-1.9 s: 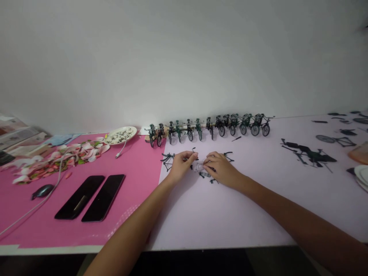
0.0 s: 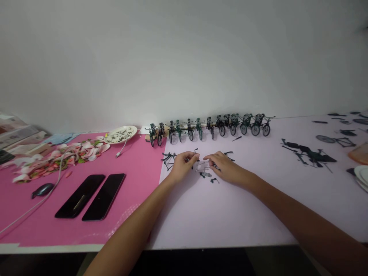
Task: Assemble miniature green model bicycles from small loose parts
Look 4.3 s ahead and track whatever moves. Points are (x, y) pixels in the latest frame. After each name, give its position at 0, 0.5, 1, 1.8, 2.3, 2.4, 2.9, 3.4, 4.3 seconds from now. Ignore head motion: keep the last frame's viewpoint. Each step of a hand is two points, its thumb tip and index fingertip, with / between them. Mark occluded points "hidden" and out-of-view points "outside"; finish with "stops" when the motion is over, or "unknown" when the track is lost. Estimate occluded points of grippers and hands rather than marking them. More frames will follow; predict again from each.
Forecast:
small dark model bicycle part: (195, 154) (195, 155) (197, 156) (201, 157) (202, 159) (203, 160) stops
left hand: (201, 154)/(199, 160) (201, 155)/(199, 161) (202, 156)/(200, 162) (207, 161)/(203, 160) (207, 163)/(205, 163) (208, 164)/(206, 164) (209, 166)/(208, 167) (209, 164)/(209, 166) (205, 161)/(205, 164)
right hand: (211, 166)/(203, 161) (214, 164)/(204, 162) (212, 159)/(206, 162) (207, 161)/(210, 155) (205, 162)/(205, 162) (206, 161)/(205, 161) (206, 161)/(204, 160) (208, 159)/(204, 158) (203, 168)/(199, 155)

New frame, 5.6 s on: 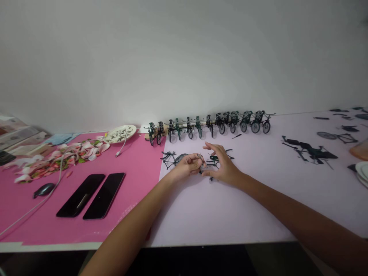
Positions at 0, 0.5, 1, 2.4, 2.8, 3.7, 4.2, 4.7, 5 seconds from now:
left hand: (204, 161)/(202, 163) (205, 161)/(201, 161) (202, 157)/(200, 161) (208, 165)/(206, 170) (206, 162)/(204, 166) (206, 161)/(205, 166) (206, 161)/(203, 164) (201, 156)/(199, 161) (201, 156)/(200, 161)
right hand: (201, 174)/(205, 142) (203, 166)/(206, 157) (208, 158)/(206, 158) (209, 158)/(206, 160) (204, 166)/(202, 155) (201, 171)/(200, 155) (204, 168)/(200, 151) (209, 163)/(208, 166) (211, 162)/(209, 165)

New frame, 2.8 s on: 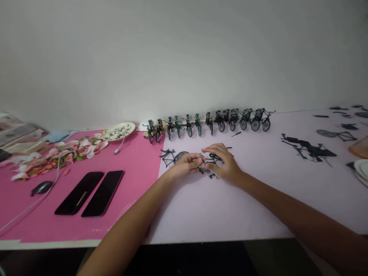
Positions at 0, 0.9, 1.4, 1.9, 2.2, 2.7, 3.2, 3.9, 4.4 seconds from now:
small dark model bicycle part: (203, 161) (202, 160) (202, 160) (196, 154) (197, 154) (198, 155) (198, 155) stops
left hand: (204, 160)/(203, 164) (205, 159)/(204, 164) (205, 159)/(202, 162) (200, 154)/(198, 159) (200, 154)/(199, 159) (201, 156)/(200, 160) stops
right hand: (203, 164)/(201, 152) (200, 169)/(198, 153) (202, 166)/(199, 149) (208, 161)/(207, 164) (210, 160)/(208, 163) (209, 155)/(207, 156) (213, 154)/(206, 156) (210, 154)/(208, 157) (206, 155)/(204, 157)

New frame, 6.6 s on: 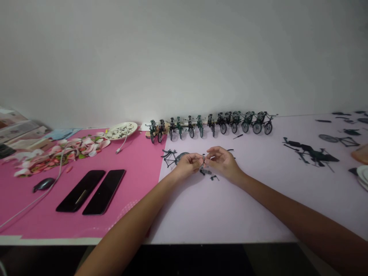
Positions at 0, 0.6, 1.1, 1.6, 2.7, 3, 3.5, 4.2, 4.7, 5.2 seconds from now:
small black screwdriver: (239, 136) (239, 136) (238, 136) (238, 136) (236, 142) (235, 144) (229, 141) (218, 157) stops
small dark model bicycle part: (204, 159) (204, 159) (201, 158) (202, 159) (203, 159) (203, 159) (200, 157) (197, 155) stops
left hand: (206, 161)/(203, 163) (206, 159)/(203, 163) (204, 158)/(201, 161) (206, 159)/(204, 161) (207, 159)/(204, 163) (207, 159)/(204, 163) (202, 158)/(200, 160) stops
right hand: (205, 161)/(208, 154) (205, 158)/(207, 155) (235, 147)/(225, 144) (242, 150)/(232, 137) (239, 141)/(237, 141) (233, 143)/(234, 145) (225, 141)/(223, 141) (211, 157)/(207, 156) (210, 157)/(206, 157) (209, 157)/(209, 161)

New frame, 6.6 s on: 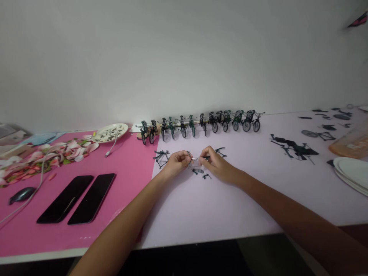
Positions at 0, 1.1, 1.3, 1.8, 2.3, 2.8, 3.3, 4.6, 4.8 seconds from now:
right hand: (200, 159)/(201, 159) (200, 159)/(201, 161) (199, 158)/(204, 162) (199, 159)/(202, 164) (199, 158)/(206, 165) (198, 160)/(202, 166) (198, 160)/(200, 171) (196, 163)/(197, 167) (197, 162)/(197, 172)

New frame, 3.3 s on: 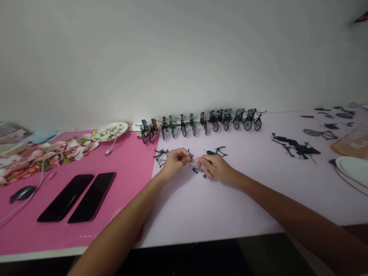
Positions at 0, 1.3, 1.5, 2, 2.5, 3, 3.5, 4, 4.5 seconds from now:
small black screwdriver: (204, 160) (197, 160) (198, 159) (198, 160) (196, 159) (199, 161) (199, 161) (199, 159) (203, 159)
right hand: (198, 159)/(200, 170) (197, 162)/(198, 166) (197, 161)/(198, 171) (197, 157)/(200, 167) (198, 161)/(197, 165) (198, 161)/(203, 173) (198, 158)/(201, 169) (195, 158)/(195, 169) (195, 160)/(192, 161)

